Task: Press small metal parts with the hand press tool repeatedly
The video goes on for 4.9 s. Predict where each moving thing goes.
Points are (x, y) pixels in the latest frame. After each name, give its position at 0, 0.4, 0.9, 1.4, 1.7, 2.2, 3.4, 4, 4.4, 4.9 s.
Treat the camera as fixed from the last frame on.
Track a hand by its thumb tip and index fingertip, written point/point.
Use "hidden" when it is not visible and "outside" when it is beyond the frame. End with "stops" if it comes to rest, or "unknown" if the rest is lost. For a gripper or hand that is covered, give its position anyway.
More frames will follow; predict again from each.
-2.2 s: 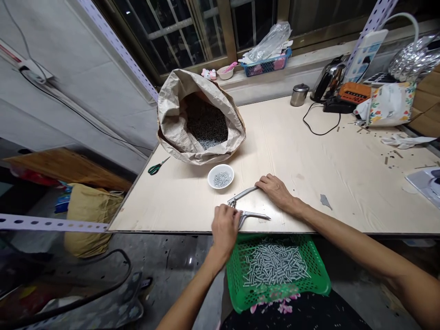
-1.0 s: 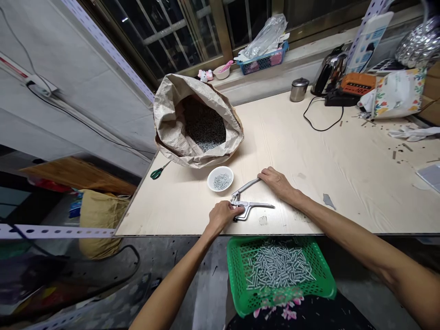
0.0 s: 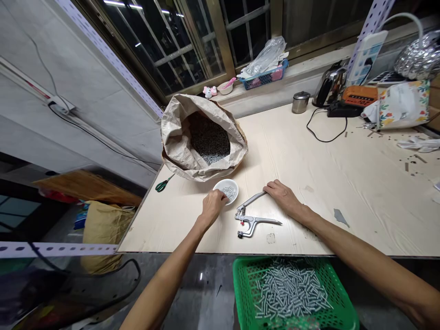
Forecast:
silver hand press pliers: (252, 220) (251, 220) (252, 219) (252, 222) (252, 223) (253, 227) (261, 227) (263, 216) (245, 224) (246, 225)
small metal pin: hidden hidden (234, 213) (242, 226) (242, 227) (243, 236) hidden hidden hidden hidden
left hand: (225, 199)/(226, 201) (227, 199)/(229, 201) (237, 213)/(235, 214) (244, 226)/(242, 229) (243, 228)/(241, 230) (248, 235)/(243, 239) (264, 232)/(263, 210) (264, 221)/(264, 216) (271, 238)/(274, 235) (236, 227)/(232, 231)
right hand: (272, 190)/(265, 194) (271, 190)/(265, 194) (266, 196)/(264, 196) (269, 219)/(268, 225) (269, 220)/(268, 226) (268, 223)/(268, 227) (271, 234)/(265, 214) (268, 219)/(268, 214) (271, 198)/(269, 202) (272, 197)/(268, 201)

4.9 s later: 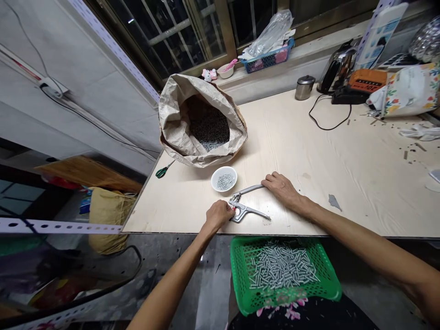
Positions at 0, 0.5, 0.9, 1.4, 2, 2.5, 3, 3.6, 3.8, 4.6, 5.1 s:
silver hand press pliers: (243, 209) (241, 208) (241, 209) (243, 207) (250, 205) (250, 206) (250, 207) (249, 208) (249, 208) (250, 215) (250, 214)
small metal pin: hidden hidden hidden (224, 186) hidden hidden (234, 206) (239, 213) (239, 212) (240, 223) hidden
left hand: (233, 211)/(230, 215) (228, 205)/(228, 205) (223, 182)/(223, 184) (224, 186)/(223, 189) (224, 206)/(226, 206) (227, 211)/(232, 212) (234, 206)/(233, 207) (240, 212)/(238, 217) (242, 212)/(238, 219) (247, 223)/(239, 227) (245, 221)/(238, 223)
right hand: (269, 184)/(265, 188) (268, 184)/(265, 188) (269, 183)/(264, 187) (261, 192)/(260, 191) (261, 207)/(262, 209) (262, 208)/(263, 209) (264, 208)/(263, 211) (263, 208)/(262, 214) (263, 207)/(262, 212) (264, 222)/(253, 191) (261, 216)/(251, 192)

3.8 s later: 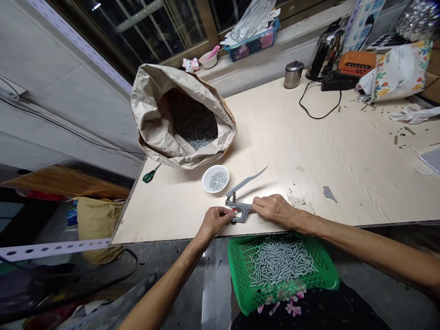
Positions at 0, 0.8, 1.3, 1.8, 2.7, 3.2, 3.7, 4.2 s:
silver hand press pliers: (244, 208) (245, 215) (246, 214) (256, 209) (244, 210) (242, 207) stops
small metal pin: (234, 214) (236, 224) hidden hidden hidden hidden hidden hidden
left hand: (237, 213)/(233, 220) (242, 225)/(235, 229) (240, 221)/(234, 225) (258, 216)/(260, 193) (230, 212)/(230, 217) (229, 217)/(229, 219) (216, 182)/(216, 185) (219, 185)/(219, 186)
right hand: (258, 205)/(257, 211) (260, 221)/(247, 190) (256, 215)/(245, 191) (268, 218)/(261, 198) (261, 209)/(257, 203) (253, 203)/(254, 204) stops

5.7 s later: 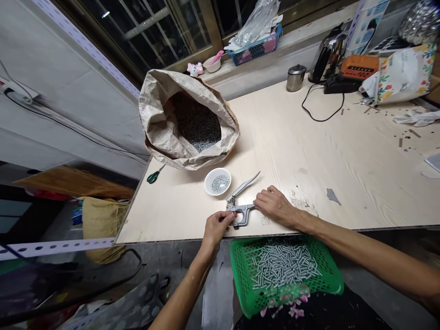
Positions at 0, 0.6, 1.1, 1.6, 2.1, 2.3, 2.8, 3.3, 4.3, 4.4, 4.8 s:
silver hand press pliers: (245, 209) (244, 211) (245, 214) (245, 216) (245, 215) (245, 215) (253, 207) (256, 202) (243, 212) stops
small metal pin: (235, 214) (234, 219) (236, 224) (236, 226) (236, 226) hidden hidden hidden hidden hidden hidden
left hand: (237, 214)/(234, 216) (236, 217)/(234, 220) (240, 223)/(234, 229) (242, 225)/(236, 231) (242, 224)/(233, 233) (238, 223)/(233, 228) (257, 210)/(257, 193) (260, 204)/(256, 205) (237, 220)/(231, 229) (238, 217)/(232, 228) (232, 215)/(230, 216)
right hand: (256, 202)/(259, 206) (257, 205)/(258, 210) (256, 206)/(259, 211) (261, 219)/(249, 191) (260, 215)/(248, 188) (259, 215)/(253, 195) (263, 211)/(258, 196) (258, 200)/(261, 203) (254, 207)/(256, 209) (255, 206)/(257, 208) (256, 196)/(252, 194)

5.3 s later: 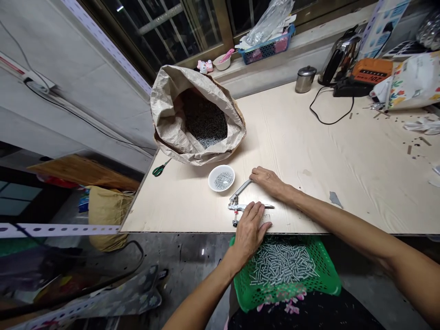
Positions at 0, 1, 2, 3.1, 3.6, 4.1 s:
silver hand press pliers: (242, 206) (250, 202) (250, 202) (249, 206) (250, 212) (250, 212)
small metal pin: hidden hidden (223, 177) (238, 214) (239, 221) hidden
left hand: (270, 224)/(268, 206) (239, 231)/(240, 231) (223, 179)/(225, 179) (244, 215)/(238, 219) (246, 222)/(237, 226) (242, 218)/(237, 223)
right hand: (254, 177)/(253, 183) (259, 200)/(261, 201) (258, 199)/(260, 201) (257, 201)/(259, 205) (265, 216)/(251, 184) (265, 214)/(261, 196)

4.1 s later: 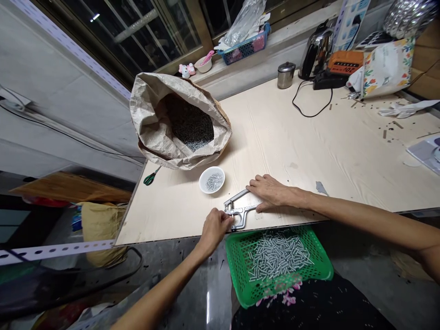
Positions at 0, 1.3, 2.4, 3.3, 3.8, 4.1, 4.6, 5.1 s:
small metal pin: hidden hidden hidden hidden (222, 204) (225, 210) (225, 214) (226, 220)
left hand: (235, 218)/(230, 223) (262, 215)/(264, 211) (227, 224)/(230, 221) (214, 181)/(216, 182) (224, 206)/(224, 207) (226, 211)/(223, 211) (228, 213)/(222, 215) (228, 220)/(221, 220)
right hand: (257, 211)/(252, 194) (254, 177)/(254, 181) (257, 177)/(255, 182) (255, 177)/(253, 180) (249, 188)/(251, 189) (247, 208)/(247, 208) (248, 205)/(248, 208) (246, 211)/(247, 210)

